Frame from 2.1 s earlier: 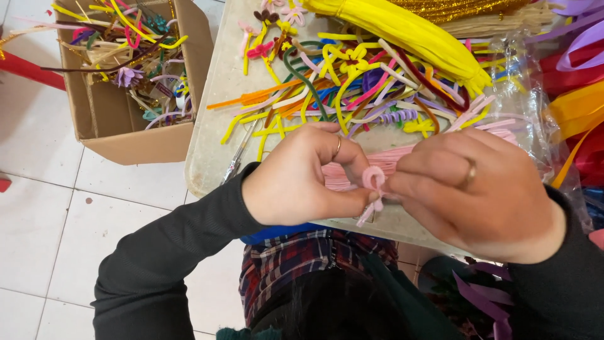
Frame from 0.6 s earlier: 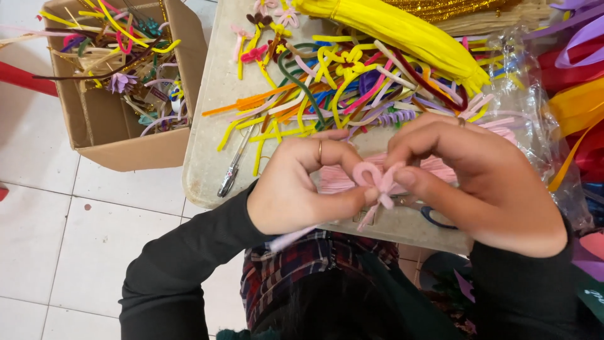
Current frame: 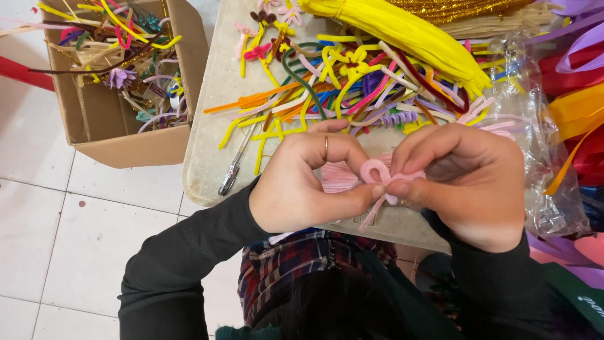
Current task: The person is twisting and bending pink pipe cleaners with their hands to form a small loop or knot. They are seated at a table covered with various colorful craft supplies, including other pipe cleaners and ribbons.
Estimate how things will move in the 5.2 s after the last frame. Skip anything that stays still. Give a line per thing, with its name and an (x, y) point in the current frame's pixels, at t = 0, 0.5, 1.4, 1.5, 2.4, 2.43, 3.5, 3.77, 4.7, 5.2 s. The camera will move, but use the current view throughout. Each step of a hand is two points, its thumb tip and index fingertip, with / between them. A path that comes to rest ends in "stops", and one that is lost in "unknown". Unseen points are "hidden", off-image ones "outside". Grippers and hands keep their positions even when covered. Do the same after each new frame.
looped pink pipe cleaner flower: (385, 181) (379, 181) (380, 179) (381, 181) (379, 167) (380, 167) (376, 166) (378, 172) (385, 174) (383, 180)
left hand: (380, 191)/(368, 186) (382, 174)/(361, 184) (389, 188)/(382, 179) (386, 187)/(383, 178) (378, 175)/(375, 171) (379, 177)/(377, 171) (380, 170)/(379, 160) (378, 176)/(374, 168) (384, 182)/(383, 167) (385, 185)/(382, 178)
right hand: (387, 188)/(409, 173) (383, 169)/(398, 162) (379, 169)/(411, 152) (384, 171)/(407, 152) (388, 168)/(390, 168) (392, 166)/(392, 166) (384, 185)/(396, 167) (402, 189)/(415, 174) (392, 183)/(402, 179) (391, 188)/(401, 189)

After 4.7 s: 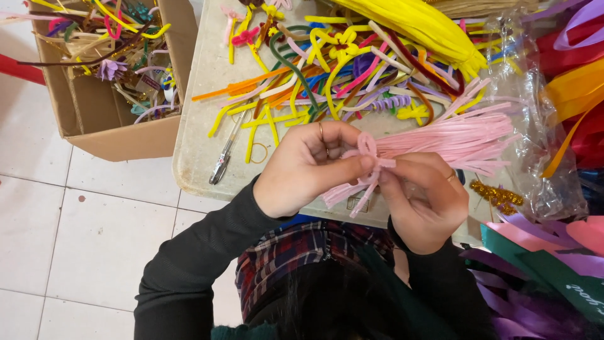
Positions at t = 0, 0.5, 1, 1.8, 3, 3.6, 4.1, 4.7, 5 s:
looped pink pipe cleaner flower: (372, 158) (370, 165) (374, 161) (397, 147) (423, 153) (423, 150) (419, 157) (405, 162) (408, 157)
left hand: (370, 166)/(369, 151) (371, 169)/(369, 162) (380, 170)/(380, 157) (395, 152)/(404, 133) (425, 158)/(429, 142) (423, 154)/(428, 143) (420, 160)/(428, 150) (415, 173)/(415, 157) (410, 164)/(412, 154)
right hand: (381, 168)/(390, 163) (379, 173)/(390, 174) (383, 170)/(392, 180) (425, 188)/(424, 176) (435, 168)/(441, 173) (428, 162)/(434, 167) (420, 161)/(432, 172) (405, 165)/(419, 172) (408, 164)/(418, 167)

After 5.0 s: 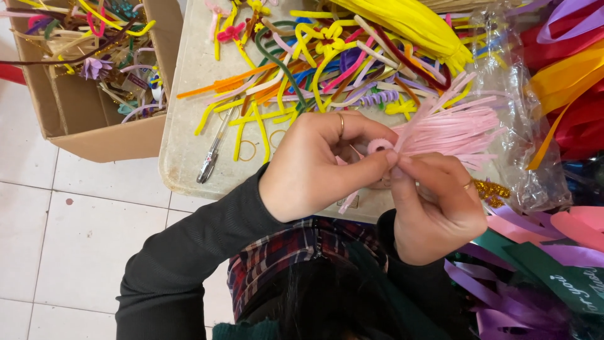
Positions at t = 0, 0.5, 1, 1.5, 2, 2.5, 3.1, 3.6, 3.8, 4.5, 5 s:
looped pink pipe cleaner flower: (393, 151) (393, 154) (393, 154) (396, 153) (391, 153) (391, 149) (367, 134) (365, 124) (363, 119) (375, 125) (376, 129)
left hand: (394, 158)/(396, 148) (395, 164)/(397, 152) (399, 159)/(393, 162) (397, 154)/(398, 143) (397, 162)/(393, 146) (392, 152)/(389, 142) (367, 135)/(362, 134) (369, 131)/(362, 119) (361, 123)/(355, 113) (375, 129)/(370, 116) (383, 139)/(373, 110)
right hand: (393, 159)/(404, 161) (394, 166)/(405, 166) (396, 169)/(405, 168) (400, 176)/(421, 169) (395, 164)/(407, 165) (405, 169)/(433, 163) (388, 150)/(395, 152) (375, 132)/(376, 137) (402, 139)/(407, 126) (388, 128)/(394, 136) (388, 132)/(391, 140)

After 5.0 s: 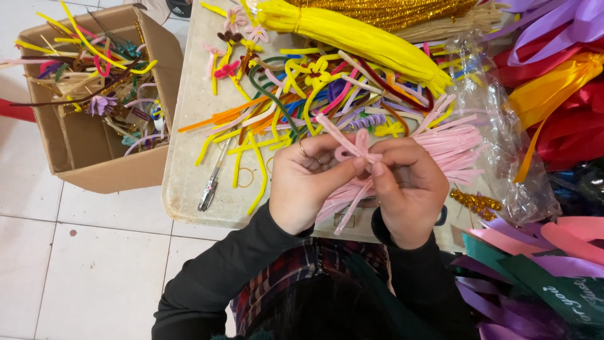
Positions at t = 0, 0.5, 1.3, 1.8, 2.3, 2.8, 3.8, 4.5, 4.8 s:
looped pink pipe cleaner flower: (362, 156) (366, 160) (357, 157) (358, 158) (357, 154) (356, 152) (358, 181) stops
left hand: (370, 164)/(359, 138) (367, 170)/(358, 141) (358, 162)/(340, 124) (360, 164)/(327, 130) (357, 157)/(318, 124) (357, 157)/(316, 134) (360, 188)/(305, 162) (367, 186)/(356, 178) (363, 183)/(356, 175)
right hand: (373, 159)/(377, 165) (371, 166)/(381, 170) (385, 172)/(392, 163) (378, 167)/(373, 167) (378, 156)/(367, 158) (369, 166)/(376, 159) (374, 174)/(369, 173) (372, 177)/(374, 176) (377, 173)/(380, 172)

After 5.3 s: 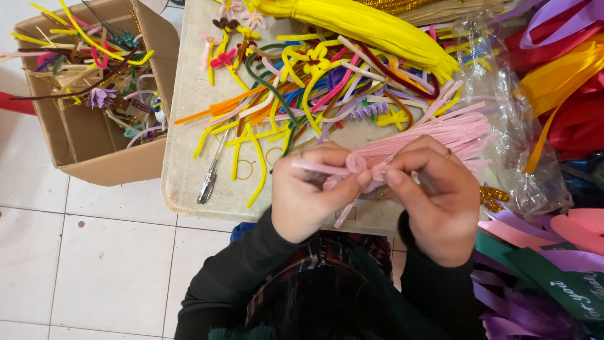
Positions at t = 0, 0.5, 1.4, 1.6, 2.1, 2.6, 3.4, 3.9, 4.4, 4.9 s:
looped pink pipe cleaner flower: (363, 171) (356, 112) (360, 109) (356, 109) (364, 119) (366, 116) (368, 137) (379, 118) (388, 104) (386, 96)
left hand: (368, 176)/(361, 168) (359, 119)/(363, 107) (363, 121)/(361, 113) (358, 121)/(355, 114) (370, 127)/(368, 123) (369, 123)/(364, 117) (371, 148)/(360, 141) (382, 125)/(381, 114) (391, 113)/(387, 110) (389, 106)/(383, 103)
right hand: (387, 169)/(390, 177) (394, 122)/(389, 107) (371, 104)/(373, 82) (364, 107)/(370, 107) (382, 120)/(381, 134) (379, 128)/(379, 131) (399, 93)/(393, 88) (408, 87)/(408, 83) (408, 103)/(400, 83) (408, 99)/(430, 113)

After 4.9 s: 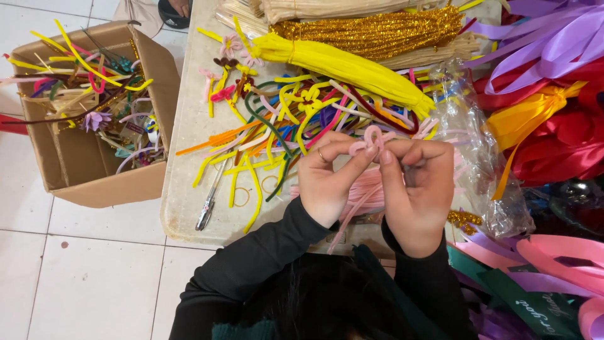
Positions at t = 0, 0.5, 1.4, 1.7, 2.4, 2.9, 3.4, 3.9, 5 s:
looped pink pipe cleaner flower: (371, 144) (368, 148) (378, 165) (375, 170) (378, 175) (381, 172) (379, 178) (377, 214) (379, 215)
left hand: (373, 151)/(368, 148) (367, 154)/(363, 148) (371, 180)/(373, 170) (376, 182)/(375, 177) (378, 182)/(377, 180) (382, 189)/(377, 172) (376, 187)/(374, 183) (374, 217)/(369, 216) (379, 214)/(377, 215)
right hand: (389, 149)/(408, 163) (380, 154)/(394, 177) (377, 169)/(388, 149) (375, 184)/(377, 154) (392, 171)/(400, 157) (389, 161)/(403, 154) (410, 158)/(404, 149) (391, 205)/(382, 205) (386, 202)/(390, 216)

